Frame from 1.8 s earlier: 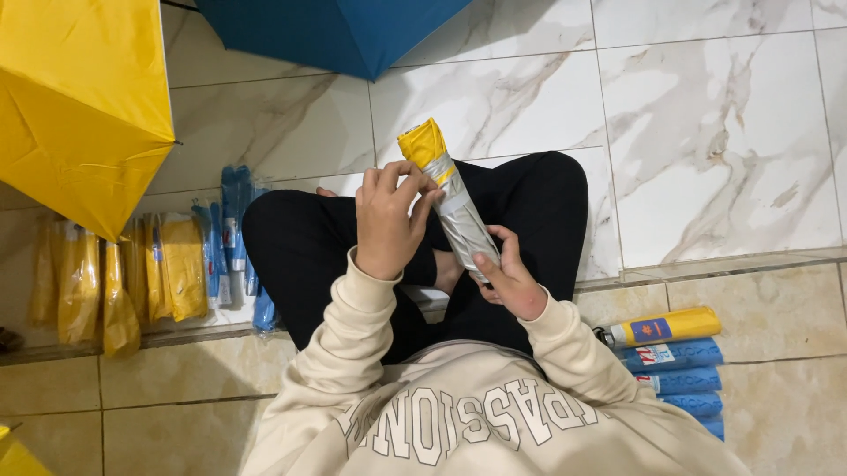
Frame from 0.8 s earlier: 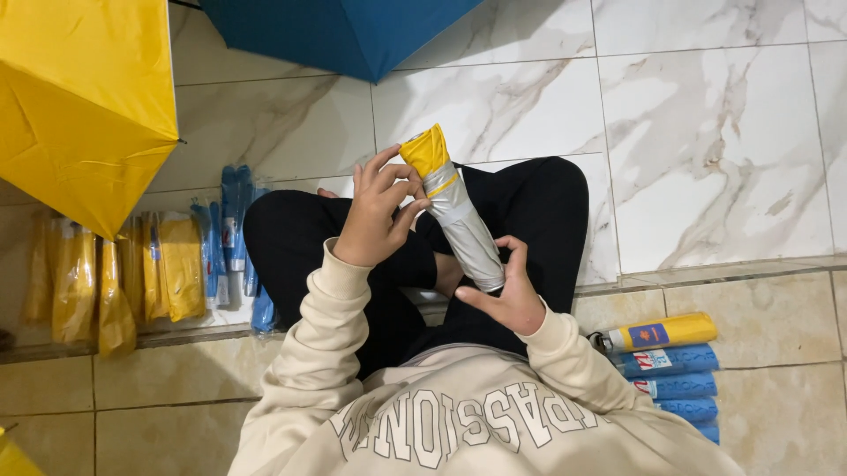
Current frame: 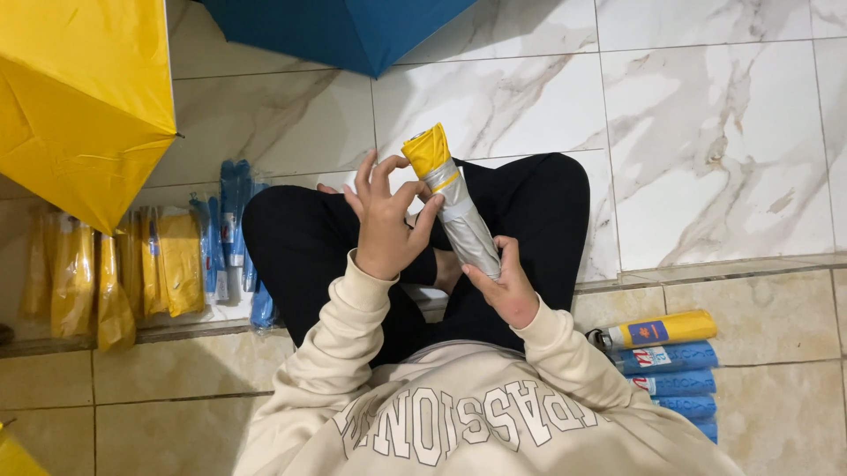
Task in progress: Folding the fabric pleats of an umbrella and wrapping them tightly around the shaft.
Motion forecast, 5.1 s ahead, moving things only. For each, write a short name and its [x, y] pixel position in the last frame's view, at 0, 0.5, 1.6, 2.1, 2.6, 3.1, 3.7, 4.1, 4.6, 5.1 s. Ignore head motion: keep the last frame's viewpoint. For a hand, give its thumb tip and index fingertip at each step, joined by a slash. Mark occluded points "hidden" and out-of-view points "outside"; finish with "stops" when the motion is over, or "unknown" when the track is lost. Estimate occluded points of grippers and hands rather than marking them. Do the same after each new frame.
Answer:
folded yellow and silver umbrella: [454, 208] [448, 212] [452, 208] [457, 207] [451, 208] [427, 196] [444, 198] [451, 203] [451, 206] [443, 212]
left hand: [441, 199]/[427, 201] [436, 193]/[419, 199] [395, 181]/[417, 159] [401, 190]/[396, 187] [428, 189]/[429, 196] [388, 178]/[386, 159] [415, 169]/[390, 147] [413, 181]/[413, 179] [421, 185]/[421, 192] [400, 193]/[406, 191]
right hand: [464, 271]/[490, 250] [460, 276]/[483, 254] [501, 225]/[475, 282] [473, 243]/[480, 278] [462, 269]/[475, 280] [443, 278]/[470, 200] [469, 239]/[458, 250] [465, 259]/[474, 262] [464, 269]/[482, 276] [463, 288]/[449, 235]

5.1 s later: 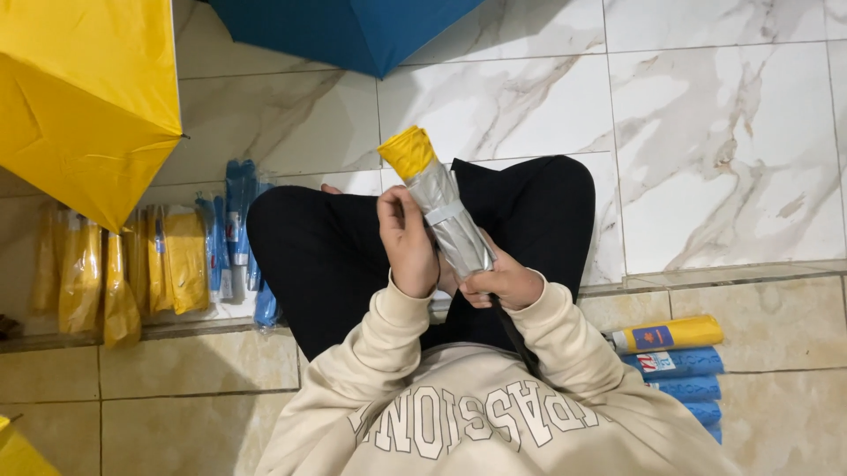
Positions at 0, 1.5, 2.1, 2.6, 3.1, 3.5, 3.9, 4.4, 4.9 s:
folded yellow and silver umbrella: [443, 213] [463, 269] [465, 258] [462, 254] [462, 252] [457, 246] [440, 246] [447, 237] [438, 233]
left hand: [400, 194]/[406, 191] [446, 312]/[446, 197] [422, 203]/[415, 200] [410, 194]/[411, 202] [432, 204]/[417, 209] [407, 196]/[411, 200] [357, 200]/[375, 161] [374, 193]/[370, 183] [379, 179]/[383, 181]
right hand: [463, 289]/[449, 236] [508, 277]/[468, 306] [474, 307]/[463, 279] [472, 304]/[462, 276] [468, 300]/[460, 272] [463, 295]/[457, 258] [474, 282]/[445, 256] [459, 305]/[461, 292] [454, 301]/[452, 273]

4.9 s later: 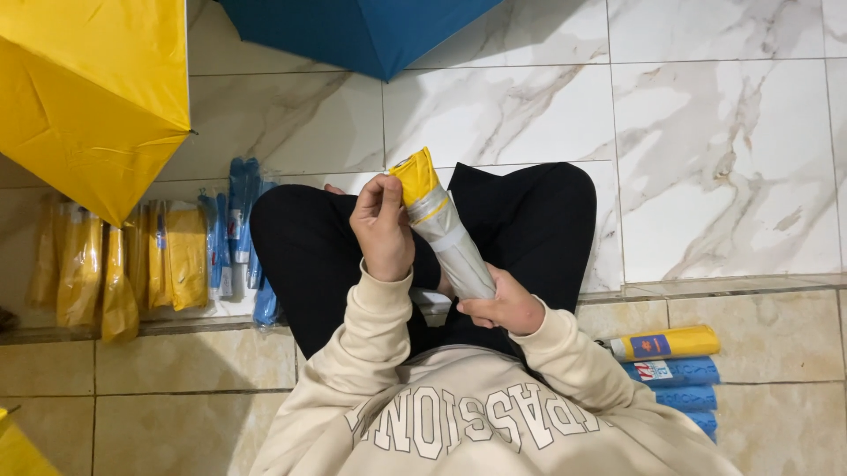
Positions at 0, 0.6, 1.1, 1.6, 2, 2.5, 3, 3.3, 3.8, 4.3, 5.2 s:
folded yellow and silver umbrella: [447, 237] [427, 249] [418, 229] [416, 201] [376, 185] [355, 190] [368, 180] [381, 179] [390, 175] [399, 175] [428, 132]
left hand: [393, 180]/[396, 183] [374, 192]/[393, 156] [343, 154]/[334, 144] [454, 223]/[449, 210] [427, 197]/[417, 192] [424, 224]/[411, 217] [435, 201]/[426, 204] [448, 197]/[439, 206] [451, 200]/[448, 209] [443, 208]/[445, 203] [468, 236]/[471, 180]
right hand: [459, 306]/[458, 278] [442, 313]/[448, 273] [449, 308]/[457, 292] [450, 318]/[463, 291] [461, 278]/[452, 272] [469, 275]/[455, 289] [455, 256]/[459, 229] [439, 254]/[442, 239] [445, 259]/[461, 248] [441, 264]/[465, 250] [475, 237]/[467, 266]

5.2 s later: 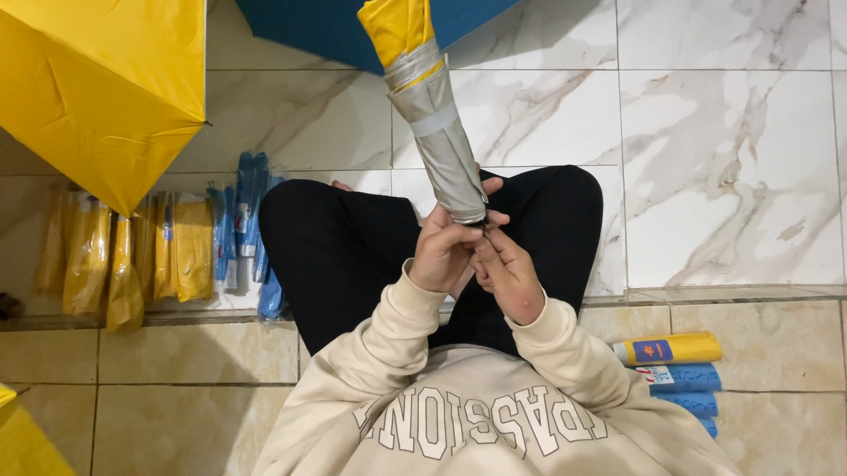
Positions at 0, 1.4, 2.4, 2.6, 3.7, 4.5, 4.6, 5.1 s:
folded yellow and silver umbrella: [435, 127] [436, 129] [451, 117] [455, 114] [481, 104] [469, 109] [451, 121] [401, 166]
left hand: [474, 233]/[478, 176] [476, 231]/[478, 198] [468, 229]/[492, 177] [477, 228]/[489, 179] [505, 220]/[494, 214] [419, 185]/[414, 145] [408, 161]/[431, 122] [438, 209]/[441, 185]
right hand: [481, 234]/[473, 263] [485, 240]/[470, 262] [499, 233]/[480, 254] [500, 232]/[481, 251] [510, 231]/[483, 236] [503, 235]/[480, 226] [497, 242]/[473, 238] [473, 261]/[471, 292]

